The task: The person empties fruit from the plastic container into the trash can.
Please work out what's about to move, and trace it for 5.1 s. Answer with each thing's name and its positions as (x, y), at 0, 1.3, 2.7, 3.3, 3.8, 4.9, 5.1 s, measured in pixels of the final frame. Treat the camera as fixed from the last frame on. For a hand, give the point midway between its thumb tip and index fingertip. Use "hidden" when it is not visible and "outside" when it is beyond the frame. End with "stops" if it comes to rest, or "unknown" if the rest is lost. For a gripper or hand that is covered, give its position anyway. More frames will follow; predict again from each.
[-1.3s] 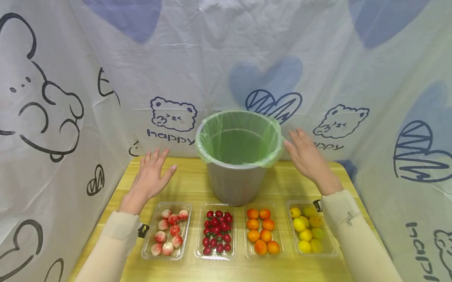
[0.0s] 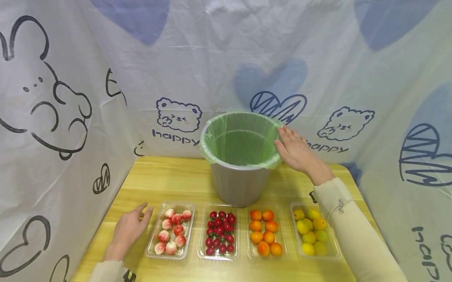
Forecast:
clear plastic peach tray: (172, 231) (172, 231) (173, 205) (170, 175) (170, 159) (179, 126) (185, 120)
bunch of small red-and-white peaches: (173, 231) (173, 231) (173, 206) (170, 176) (170, 161) (178, 129) (185, 124)
left hand: (152, 202) (162, 213) (160, 196) (157, 166) (156, 151) (163, 120) (169, 115)

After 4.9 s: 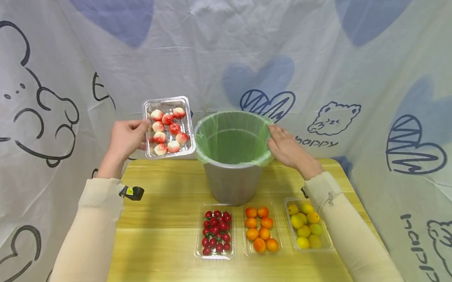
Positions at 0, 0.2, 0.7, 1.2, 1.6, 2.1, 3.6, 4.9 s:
clear plastic peach tray: (169, 128) (175, 122) (194, 116) (209, 115) (214, 117) (222, 117) stops
bunch of small red-and-white peaches: (168, 131) (174, 125) (192, 119) (208, 119) (213, 119) (221, 120) (224, 134) hidden
left hand: (153, 122) (159, 117) (177, 110) (190, 108) (195, 110) (203, 110) stops

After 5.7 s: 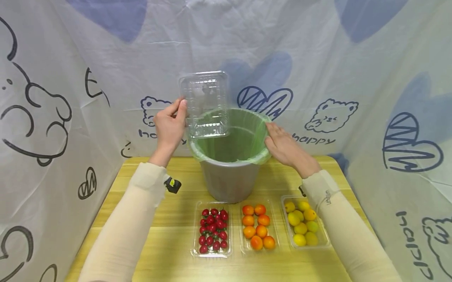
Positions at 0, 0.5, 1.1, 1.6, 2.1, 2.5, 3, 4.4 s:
clear plastic peach tray: (205, 105) (183, 101) (165, 112) (159, 130) (152, 151) (157, 174) (161, 195) (162, 220)
left hand: (186, 101) (167, 104) (150, 116) (143, 131) (138, 149) (143, 166) (148, 186) (151, 209)

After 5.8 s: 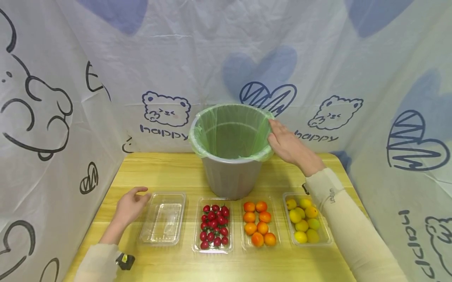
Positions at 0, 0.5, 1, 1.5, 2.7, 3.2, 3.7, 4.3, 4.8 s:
clear plastic cherry tomato tray: (213, 226) (213, 226) (213, 226) (213, 226) (213, 226) (213, 226) (210, 222) (196, 214) (181, 198)
bunch of red cherry tomatoes: (214, 226) (214, 226) (214, 226) (214, 226) (214, 226) (215, 227) (211, 223) (196, 215) (183, 200)
left hand: (153, 187) (163, 189) (182, 198) (190, 202) (198, 211) (199, 214) (196, 213) (179, 204) (165, 192)

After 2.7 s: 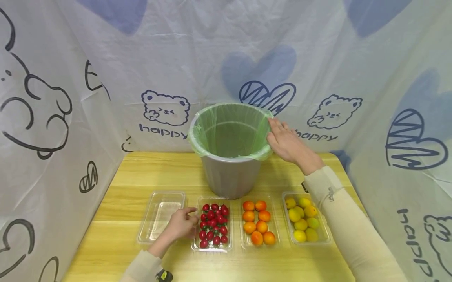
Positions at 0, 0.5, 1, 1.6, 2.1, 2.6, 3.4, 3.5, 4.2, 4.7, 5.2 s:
clear plastic cherry tomato tray: (212, 224) (213, 225) (210, 221) (195, 213) (181, 197) (170, 177) (164, 141) (164, 136) (166, 116) (179, 107) (196, 104)
bunch of red cherry tomatoes: (213, 226) (214, 226) (210, 222) (195, 214) (182, 199) (172, 178) (166, 144) (166, 139) (168, 120) (181, 114) (198, 112)
left hand: (198, 210) (198, 212) (195, 211) (178, 203) (165, 191) (154, 171) (145, 140) (145, 136) (148, 117) (160, 110) (176, 107)

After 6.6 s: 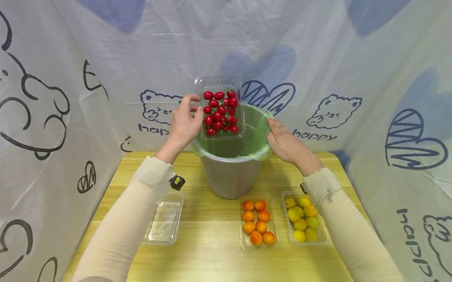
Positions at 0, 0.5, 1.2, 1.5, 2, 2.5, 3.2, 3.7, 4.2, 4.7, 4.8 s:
clear plastic cherry tomato tray: (219, 107) (219, 104) (218, 104) (218, 104) (219, 105) (219, 104) (221, 105) (220, 104) (218, 102) (208, 97) (205, 95)
bunch of red cherry tomatoes: (220, 113) (221, 111) (219, 119) (219, 117) (219, 116) (220, 114) (221, 120) (226, 133) hidden hidden hidden
left hand: (201, 106) (200, 105) (199, 105) (198, 105) (199, 106) (198, 105) (198, 106) (198, 106) (196, 105) (187, 101) (185, 100)

